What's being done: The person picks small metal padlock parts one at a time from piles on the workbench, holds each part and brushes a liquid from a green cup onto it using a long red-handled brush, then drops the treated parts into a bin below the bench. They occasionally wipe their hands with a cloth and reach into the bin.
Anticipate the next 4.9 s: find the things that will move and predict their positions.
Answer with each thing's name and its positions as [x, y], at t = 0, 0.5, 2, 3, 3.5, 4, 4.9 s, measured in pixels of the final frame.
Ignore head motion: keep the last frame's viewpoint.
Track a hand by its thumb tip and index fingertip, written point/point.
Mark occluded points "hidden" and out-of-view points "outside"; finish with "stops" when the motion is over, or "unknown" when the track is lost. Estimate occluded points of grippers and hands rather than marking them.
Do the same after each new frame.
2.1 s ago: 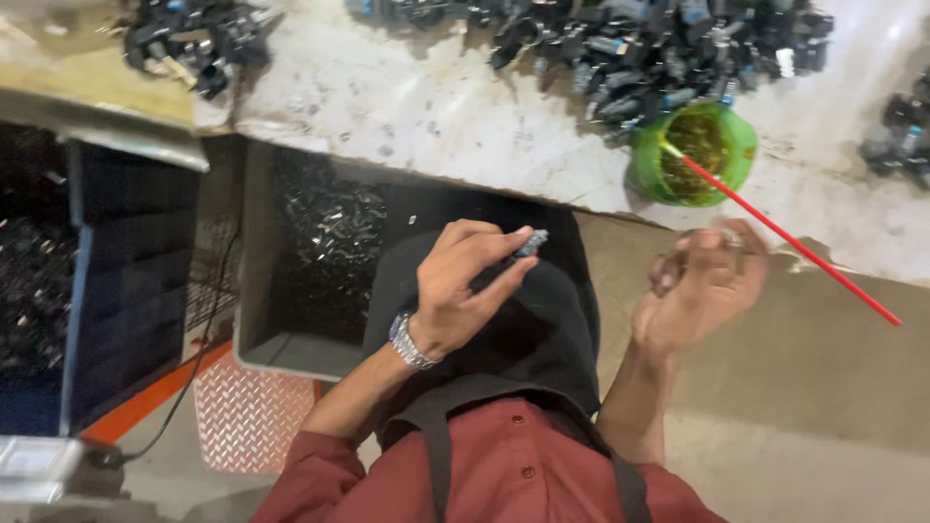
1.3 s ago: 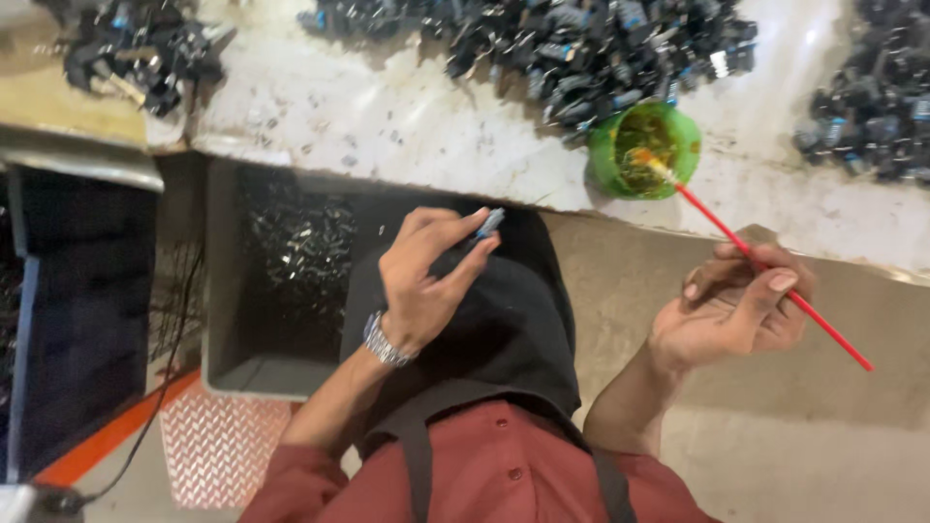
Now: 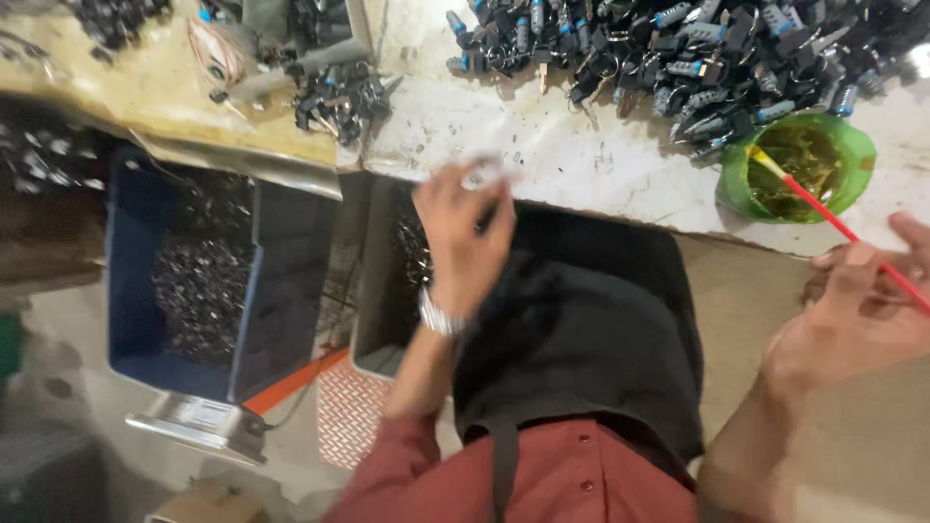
long red-handled brush: [857, 243] [885, 265] [885, 265] [885, 265] [885, 265] [885, 265] [853, 268]
gray-blue lock cylinder with key: hidden [457, 105] [627, 268] [629, 269] [628, 264] [643, 267] [638, 234]
left hand: [506, 193]/[509, 179] [459, 121]/[448, 100] [605, 271]/[624, 259] [610, 263]/[635, 260] [616, 288]/[625, 247] [634, 284]/[644, 249] [635, 252]/[631, 218]
right hand: [853, 246]/[885, 226] [597, 237]/[624, 178] [644, 269]/[660, 262] [649, 266]/[660, 257] [650, 263]/[667, 247] [831, 269]/[850, 246] outside/[888, 275]

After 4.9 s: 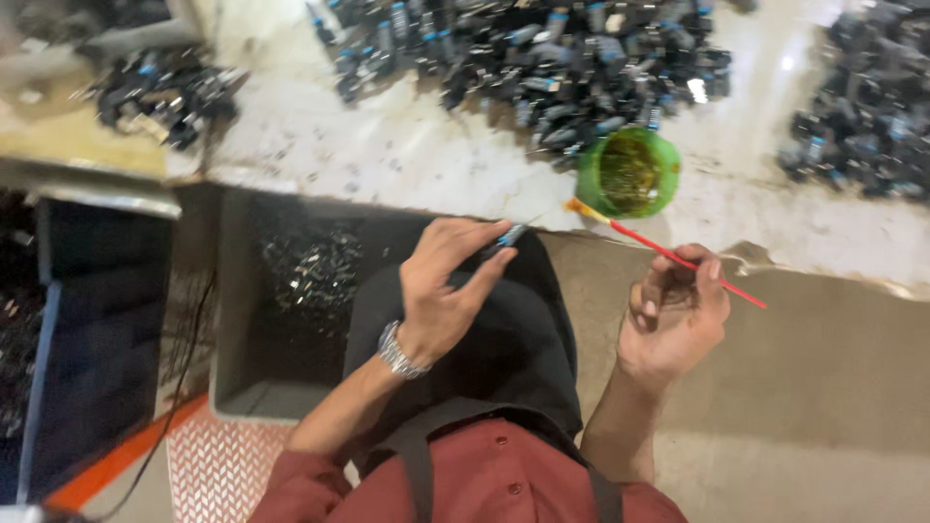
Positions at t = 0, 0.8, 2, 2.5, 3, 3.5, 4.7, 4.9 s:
long red-handled brush: [667, 253] [657, 265] [701, 241] stops
gray-blue lock cylinder with key: hidden hidden [339, 122] [404, 194] [472, 242] [453, 240] [488, 275] [487, 280]
left hand: [506, 254]/[500, 222] [506, 259]/[498, 228] [362, 143]/[354, 121] [414, 205]/[406, 182] [442, 231]/[469, 247] [418, 234]/[431, 244] [471, 264]/[481, 291] [471, 265]/[481, 291]
right hand: [722, 268]/[689, 256] [710, 283]/[677, 272] [458, 209]/[472, 164] [496, 192]/[495, 180] [500, 253]/[504, 245] [507, 261]/[500, 238] [507, 274]/[511, 268] [503, 278]/[515, 268]

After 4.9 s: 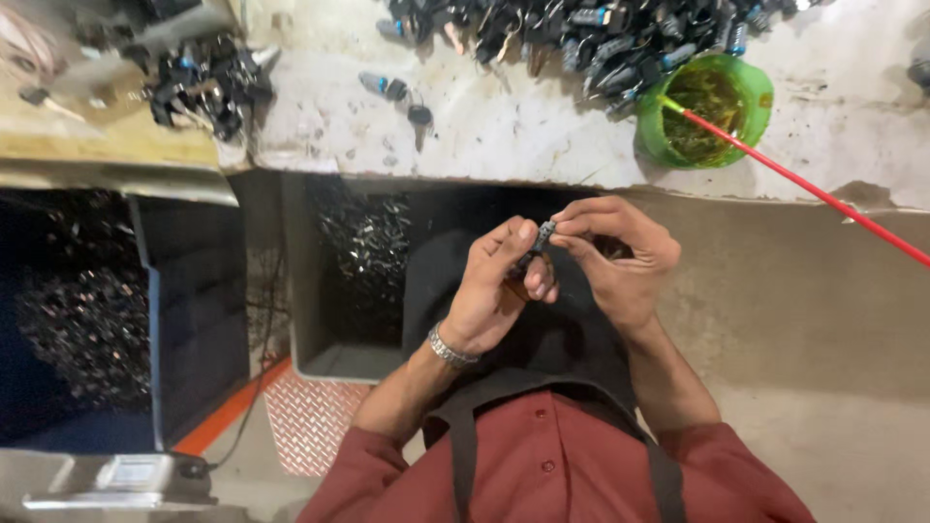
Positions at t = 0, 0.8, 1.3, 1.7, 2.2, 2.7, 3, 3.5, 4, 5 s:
long red-handled brush: [798, 180] [798, 180] [798, 180] [798, 180] [798, 180] [798, 180] [798, 180] [798, 180] [798, 180] [852, 223]
gray-blue lock cylinder with key: [541, 238] [549, 241] [541, 244] [361, 256] hidden hidden hidden hidden hidden hidden
gray-blue lock cylinder with key: [388, 89] [388, 89] [388, 89] [388, 89] [388, 89] [397, 208] [474, 199] [552, 234] [563, 254] [554, 228]
left hand: [523, 224]/[535, 251] [531, 236]/[534, 256] [524, 228]/[545, 251] [348, 242]/[338, 244] [376, 103]/[375, 66] [403, 213]/[375, 183] [462, 219]/[459, 186] [521, 237]/[548, 235] [537, 259]/[553, 246] [529, 232]/[555, 221]
right hand: [558, 235]/[571, 224] [561, 245]/[577, 236] [631, 221]/[628, 216] [549, 203]/[547, 192] [523, 177]/[532, 155] [526, 153]/[527, 149] [546, 163]/[546, 158] [558, 230]/[568, 222] [585, 236]/[607, 229] outside/[906, 239]

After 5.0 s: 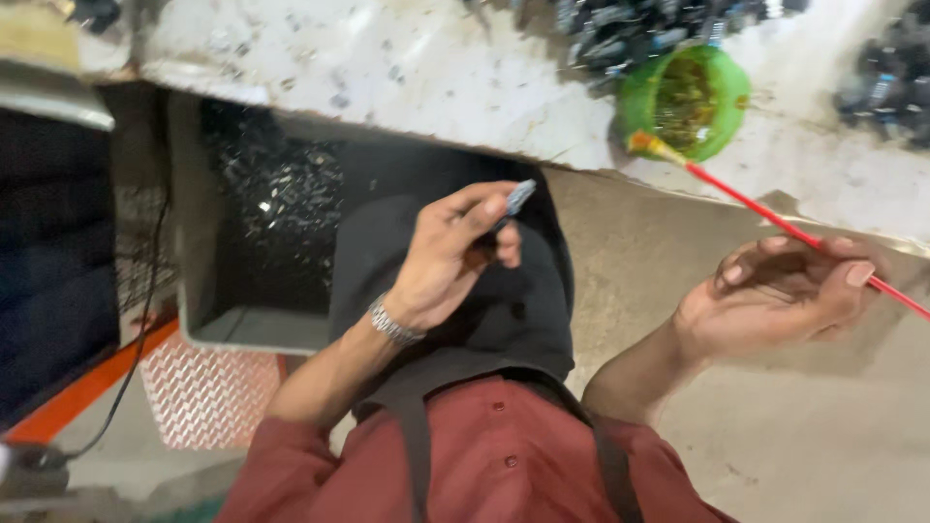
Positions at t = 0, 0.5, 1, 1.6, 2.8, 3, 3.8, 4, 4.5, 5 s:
long red-handled brush: [788, 228] [685, 218] [746, 179] [766, 175] [766, 175] [766, 175] [766, 175] [766, 175] [787, 190] [683, 213]
gray-blue lock cylinder with key: [514, 202] [523, 198] [432, 203] hidden hidden hidden hidden hidden hidden hidden
gray-blue lock cylinder with key: hidden hidden hidden hidden [409, 103] [459, 150] [528, 196] [533, 205] [520, 197] [529, 172]
left hand: [494, 204]/[519, 194] [499, 191]/[537, 180] [415, 202]/[443, 188] outside [416, 126]/[397, 81] [461, 169]/[451, 130] [509, 219]/[519, 195] [520, 222]/[522, 199] [513, 212]/[516, 183] [523, 194]/[522, 157]
right hand: [871, 278]/[823, 246] [777, 240]/[729, 227] [820, 251]/[774, 223] [597, 210]/[597, 197] [487, 140]/[509, 81] [532, 150]/[534, 137] [540, 206]/[553, 201] [583, 198]/[599, 198] [838, 226]/[773, 200] [724, 235]/[691, 227]

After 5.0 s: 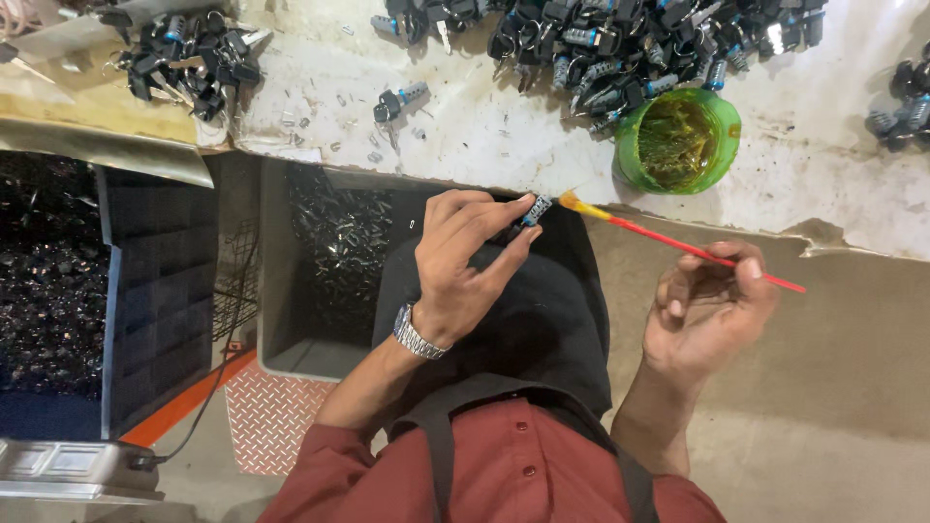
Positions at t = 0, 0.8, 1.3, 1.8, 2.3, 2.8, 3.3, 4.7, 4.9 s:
long red-handled brush: [683, 244] [731, 204] [731, 204] [731, 204] [731, 204] [731, 204] [731, 204] [676, 253] [746, 256]
gray-blue lock cylinder with key: [401, 100] [401, 100] [388, 152] [527, 189] [530, 194] [553, 190] [534, 240] [521, 214] [533, 215]
left hand: [531, 232]/[523, 199] [402, 197]/[408, 166] [409, 161]/[388, 129] [500, 240]/[492, 206] [509, 241]/[510, 211] [505, 271]/[513, 249] [523, 268]/[524, 251] [527, 227]/[514, 203] [537, 235]/[525, 205]
right hand: [755, 267]/[718, 259] [658, 229]/[657, 244] [489, 212]/[495, 156] [572, 176]/[566, 168] [561, 150]/[565, 140] [581, 145]/[580, 134] [554, 244]/[556, 240] [715, 256]/[684, 251] [776, 267]/[744, 256]

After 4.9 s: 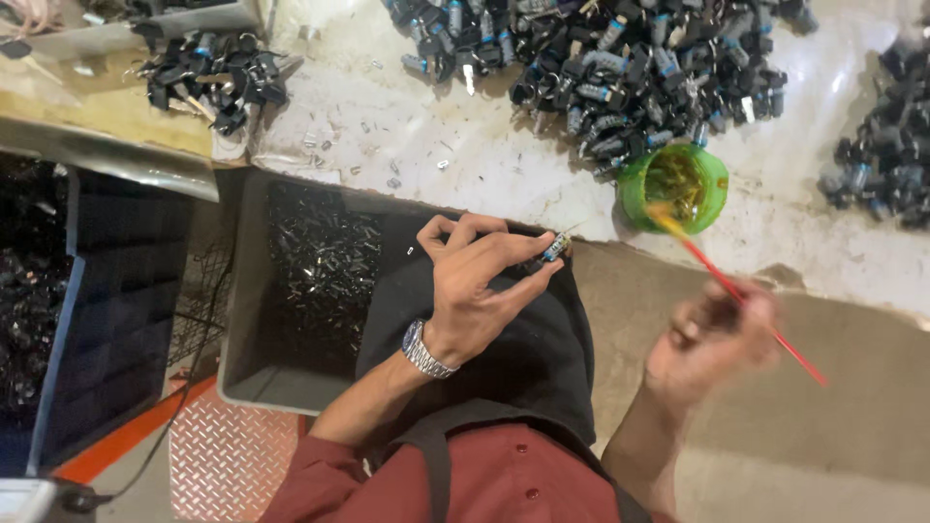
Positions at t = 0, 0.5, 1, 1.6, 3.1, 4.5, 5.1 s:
long red-handled brush: [738, 296] [730, 264] [698, 280] [698, 280] hidden [728, 274] [682, 283]
gray-blue lock cylinder with key: [552, 250] [376, 235] hidden hidden hidden hidden hidden
gray-blue lock cylinder with key: hidden hidden [411, 65] [406, 99] [492, 252] [515, 273] [523, 254]
left hand: [553, 269]/[546, 241] [385, 248]/[373, 224] [402, 90]/[401, 55] [402, 108]/[386, 94] [481, 279]/[474, 246] [516, 276]/[515, 257] [522, 267]/[514, 244]
right hand: [760, 307]/[731, 296] [748, 262]/[728, 253] [585, 294]/[585, 287] [495, 235]/[512, 172] [527, 244]/[520, 230] [780, 294]/[742, 278] [715, 308]/[688, 296]

